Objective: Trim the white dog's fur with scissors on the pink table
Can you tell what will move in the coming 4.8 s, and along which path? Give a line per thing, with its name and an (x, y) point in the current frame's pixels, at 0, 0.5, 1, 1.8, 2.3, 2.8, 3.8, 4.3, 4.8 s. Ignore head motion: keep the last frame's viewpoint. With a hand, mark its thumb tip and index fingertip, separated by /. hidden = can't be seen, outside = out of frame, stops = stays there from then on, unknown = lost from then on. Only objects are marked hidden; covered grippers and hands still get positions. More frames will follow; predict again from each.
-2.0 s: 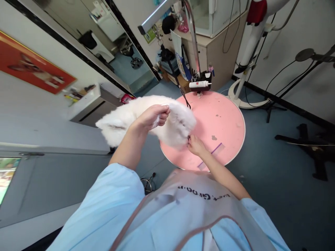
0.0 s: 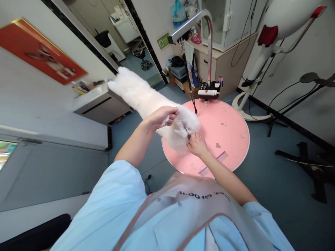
fluffy white dog: (154, 105) (152, 103) (152, 106) (163, 105) (162, 106) (161, 105) (167, 117) (156, 112) (155, 108)
metal grooming scissors: (187, 132) (190, 137) (193, 136) (191, 135) (194, 137) (193, 134) (191, 148) (185, 159) (186, 146)
left hand: (178, 110)/(175, 114) (178, 111)/(174, 115) (177, 111)/(174, 115) (169, 112)/(168, 117) (171, 112)/(169, 117) (173, 110)/(171, 116) (176, 109)/(173, 114) (181, 111)/(177, 116) (180, 111)/(175, 116)
right hand: (192, 142)/(191, 138) (192, 144)/(191, 141) (195, 144)/(194, 139) (195, 143)/(193, 137) (196, 142)/(195, 139) (196, 142)/(194, 136) (192, 156)/(192, 153) (179, 163)/(182, 160) (186, 160)/(188, 157)

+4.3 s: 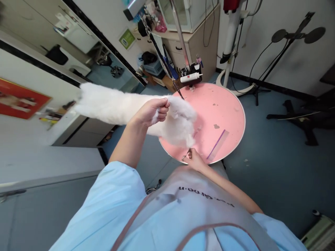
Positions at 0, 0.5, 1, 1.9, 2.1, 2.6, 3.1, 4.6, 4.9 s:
fluffy white dog: (141, 108) (138, 104) (139, 104) (143, 100) (145, 100) (146, 99) (146, 97) (147, 98) (149, 98)
metal grooming scissors: (189, 150) (186, 137) (195, 144) (189, 131) (196, 136) (190, 121) (196, 127) (195, 119) (198, 120)
left hand: (168, 100)/(165, 106) (167, 100)/(164, 107) (163, 101)/(162, 107) (162, 103)/(162, 109) (161, 104)/(162, 109) (161, 104)/(163, 109) (161, 104)/(163, 109) (158, 105)/(160, 109) (162, 107)/(164, 111)
right hand: (185, 155)/(186, 151) (191, 151)/(191, 147) (195, 148)/(194, 146) (195, 143)/(194, 139) (197, 141)/(196, 138) (196, 133)/(196, 129) (199, 129)/(197, 128) (198, 125)/(194, 122) (200, 126)/(196, 122)

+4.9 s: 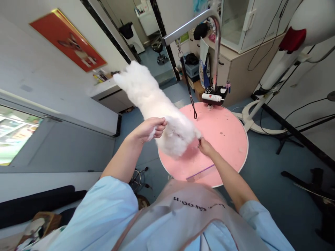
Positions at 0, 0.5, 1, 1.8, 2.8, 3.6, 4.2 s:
fluffy white dog: (157, 108) (153, 107) (155, 121) (165, 134) (159, 144) (169, 144) (167, 132)
metal grooming scissors: (199, 139) (197, 146) (193, 158) (201, 179) (199, 165) (203, 162) (204, 157)
left hand: (165, 119)/(163, 125) (168, 119)/(165, 125) (179, 129)/(174, 135) (196, 146)/(188, 149) (195, 139)/(188, 144) (188, 136)/(188, 143) (177, 137)/(181, 145)
right hand: (198, 146)/(197, 141) (193, 154)/(193, 148) (196, 164)/(194, 158) (201, 184)/(201, 179) (194, 179)/(197, 172) (206, 176)/(205, 170) (205, 168)/(204, 161)

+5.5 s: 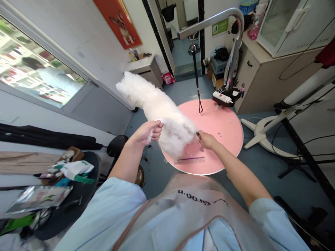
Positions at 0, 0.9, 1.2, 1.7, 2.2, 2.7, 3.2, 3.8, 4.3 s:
fluffy white dog: (159, 110) (160, 109) (165, 114) (158, 109) (152, 106) (149, 110) (151, 110) (162, 115) (160, 114)
metal grooming scissors: (197, 134) (196, 138) (199, 146) (192, 163) (236, 153) (201, 157) (175, 168) (190, 175) (252, 142)
purple comb: (191, 160) (191, 160) (191, 160) (184, 163) (236, 141) (197, 147) (177, 160) (182, 163) (252, 131)
left hand: (160, 121)/(160, 127) (164, 120)/(163, 125) (166, 119)/(164, 125) (171, 119)/(169, 124) (173, 111)/(170, 116) (183, 113)/(178, 118) (180, 98)/(176, 104) (175, 89)/(171, 95) (182, 114)/(179, 117)
right hand: (200, 140)/(197, 136) (195, 151)/(196, 145) (197, 153)/(197, 148) (199, 165)/(198, 162) (228, 159)/(230, 162) (194, 154)/(190, 156) (184, 172)/(184, 171) (196, 176)/(195, 176) (242, 147)/(243, 151)

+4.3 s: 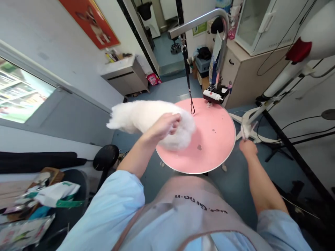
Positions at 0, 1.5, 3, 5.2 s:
fluffy white dog: (154, 119) (169, 129) (169, 129) hidden
metal grooming scissors: (244, 134) (230, 179) (198, 196) (223, 174)
purple comb: (245, 124) (218, 163) (160, 203) (203, 124)
left hand: (179, 116)/(176, 120) (208, 181)/(206, 181) (165, 193)/(168, 197) unknown
right hand: (236, 139)/(236, 144) (215, 178)/(218, 183) (198, 209)/(200, 205) (198, 150)/(200, 164)

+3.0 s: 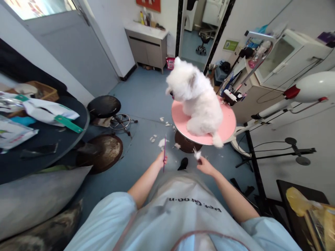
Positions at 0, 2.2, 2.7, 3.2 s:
fluffy white dog: (200, 101) hidden hidden (194, 81)
metal grooming scissors: (197, 155) (245, 123) (211, 107) (195, 92)
purple comb: (164, 152) (239, 103) (212, 92) (204, 81)
right hand: (195, 164)/(197, 162) (224, 114)/(221, 124) (200, 100)/(197, 108) (193, 85)/(188, 93)

